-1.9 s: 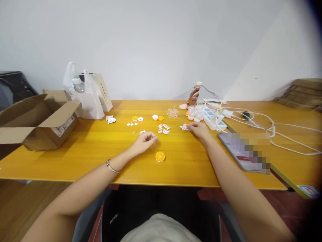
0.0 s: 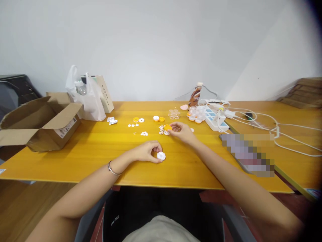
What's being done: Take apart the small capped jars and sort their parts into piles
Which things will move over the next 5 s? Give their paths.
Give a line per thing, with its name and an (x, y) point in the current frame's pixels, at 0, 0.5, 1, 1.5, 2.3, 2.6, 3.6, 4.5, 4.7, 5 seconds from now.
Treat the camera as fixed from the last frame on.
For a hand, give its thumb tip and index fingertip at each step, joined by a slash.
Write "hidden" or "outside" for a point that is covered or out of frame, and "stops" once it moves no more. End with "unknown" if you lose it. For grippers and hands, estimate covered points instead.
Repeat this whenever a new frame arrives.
orange round cap: (168, 127) (163, 117) stops
left hand: (161, 162)/(161, 153) (161, 161)/(163, 153) (161, 160)/(163, 153) (161, 160)/(163, 153) (163, 156)/(162, 154) (162, 156)/(161, 155) (146, 135)/(146, 136) (162, 156)/(164, 156) stops
right hand: (167, 130)/(169, 127) (163, 118)/(165, 117) (162, 120)/(163, 114) (161, 133)/(162, 129) (163, 161)/(165, 153) (163, 161)/(165, 154) stops

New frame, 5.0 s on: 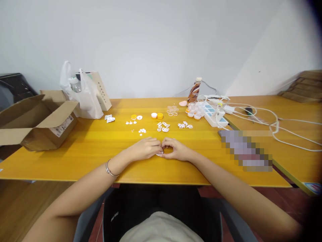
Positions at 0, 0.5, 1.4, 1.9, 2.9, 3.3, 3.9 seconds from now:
left hand: (161, 153)/(162, 153) (156, 144)/(156, 144) (153, 142)/(153, 141) (158, 148)/(156, 149) (159, 149)/(159, 149) (156, 144)/(155, 144) (130, 132)/(131, 133)

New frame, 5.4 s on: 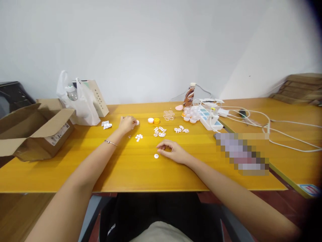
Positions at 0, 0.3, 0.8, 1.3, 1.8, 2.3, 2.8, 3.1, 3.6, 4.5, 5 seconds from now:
small white valve disc: (156, 156) (156, 156) (157, 157) (148, 146) (141, 136) (134, 128) stops
clear plastic cap: hidden hidden hidden hidden (193, 115) (157, 146) (156, 151) stops
small white jar base: hidden hidden hidden hidden (193, 118) (157, 151) (156, 154) stops
left hand: (135, 123)/(135, 125) (147, 133)/(148, 132) (156, 157)/(159, 158) (137, 126)/(138, 127) (135, 126)/(136, 128) (151, 150)/(151, 142) (160, 163)/(153, 154) (162, 164)/(153, 155) (158, 162)/(153, 155) stops
right hand: (158, 151)/(158, 149) (164, 140)/(162, 140) (195, 121)/(196, 115) (190, 119)/(195, 115) (189, 118)/(195, 113) (157, 152)/(156, 141) (153, 159)/(159, 149) (152, 156)/(163, 156) (153, 156)/(162, 158) (156, 158)/(156, 142) (155, 157)/(157, 143)

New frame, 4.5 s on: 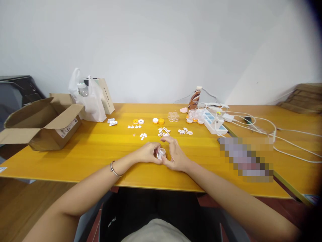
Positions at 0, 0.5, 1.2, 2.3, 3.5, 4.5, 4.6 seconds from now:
clear plastic cap: (161, 153) (161, 152) (162, 154) (181, 119) hidden hidden hidden
right hand: (160, 157)/(161, 141) (159, 156)/(162, 143) (160, 158)/(160, 149) (181, 120)/(183, 116) (158, 164)/(161, 155) (161, 141)/(162, 142) (161, 141)/(161, 141)

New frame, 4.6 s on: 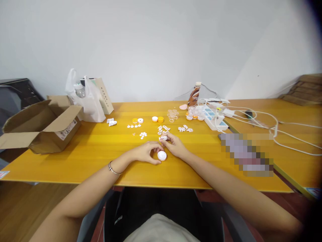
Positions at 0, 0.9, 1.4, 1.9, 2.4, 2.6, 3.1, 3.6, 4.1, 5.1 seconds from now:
white slotted plastic wheel: (164, 138) (161, 140) (161, 142) (160, 141) (161, 142) (161, 141) (161, 140) (164, 134) (170, 131) (164, 127)
white slotted plastic wheel: hidden hidden hidden hidden hidden hidden (158, 139) (158, 138) (155, 136) (154, 134)
left hand: (160, 163)/(163, 153) (158, 142)/(159, 141) (160, 145)/(163, 141) (158, 143)/(162, 139) (159, 144)/(162, 141) (159, 143)/(163, 139) (159, 141)/(161, 137) (159, 141)/(160, 137) (157, 140)/(158, 135) (154, 135)/(157, 127)
right hand: (160, 140)/(161, 140) (161, 142)/(159, 141) (163, 142)/(159, 143) (161, 140)/(157, 142) (161, 141)/(158, 143) (161, 140)/(159, 139) (162, 138)/(161, 139) (160, 138)/(165, 138) (168, 132)/(171, 133) (164, 126)/(163, 128)

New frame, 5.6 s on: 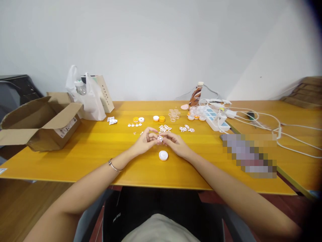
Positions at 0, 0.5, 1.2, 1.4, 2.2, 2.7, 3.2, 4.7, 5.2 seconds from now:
white slotted plastic wheel: (160, 138) (161, 140) (161, 144) (161, 144) (162, 140) (161, 140) (175, 126) hidden (174, 134)
small white plastic hub: hidden hidden hidden hidden (158, 140) (157, 140) (155, 136) (160, 136) (193, 130)
left hand: (161, 141)/(157, 133) (160, 141)/(159, 144) (160, 144)/(159, 149) (159, 144)/(159, 149) (159, 140)/(158, 145) (160, 139)/(158, 144) (157, 136)/(156, 140) (158, 138)/(157, 143) (159, 138)/(158, 144)
right hand: (162, 139)/(158, 137) (162, 143)/(159, 140) (162, 141)/(159, 140) (163, 141)/(160, 139) (160, 144)/(160, 139) (160, 144)/(160, 140) (171, 128)/(174, 126) (162, 136)/(161, 135) (193, 128)/(196, 127)

